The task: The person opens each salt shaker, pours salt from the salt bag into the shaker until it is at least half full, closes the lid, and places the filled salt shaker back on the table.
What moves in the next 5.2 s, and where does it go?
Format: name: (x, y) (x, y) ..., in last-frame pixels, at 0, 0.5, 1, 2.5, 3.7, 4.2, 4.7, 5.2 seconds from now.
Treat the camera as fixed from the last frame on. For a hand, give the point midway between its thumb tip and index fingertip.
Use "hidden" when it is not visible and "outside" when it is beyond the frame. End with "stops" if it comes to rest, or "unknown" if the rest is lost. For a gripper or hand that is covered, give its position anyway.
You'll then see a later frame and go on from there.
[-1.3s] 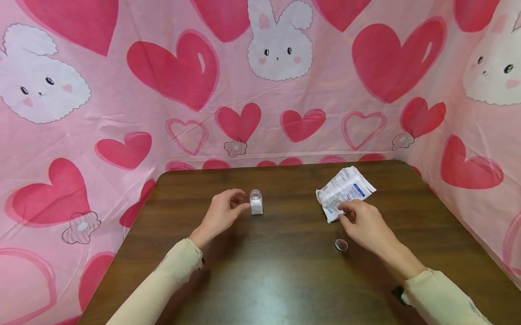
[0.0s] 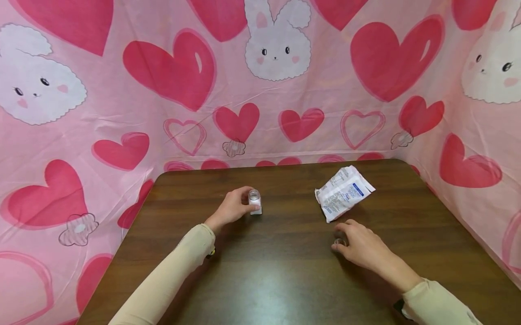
round metal salt shaker lid: (339, 242) (338, 242) (338, 242) (332, 238) (311, 209) (297, 202) (288, 198) (280, 194)
right hand: (335, 243) (335, 246) (335, 249) (332, 244) (310, 211) (295, 203) (286, 199) (277, 197)

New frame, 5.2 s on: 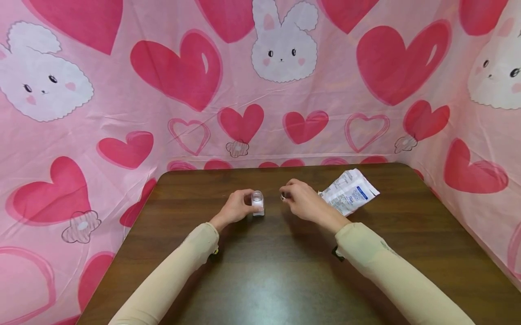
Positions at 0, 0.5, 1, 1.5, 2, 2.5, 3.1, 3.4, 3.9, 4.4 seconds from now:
round metal salt shaker lid: (284, 195) (275, 192) (262, 191) (256, 192) stops
right hand: (281, 198) (272, 194) (260, 193) (254, 195) (251, 197) stops

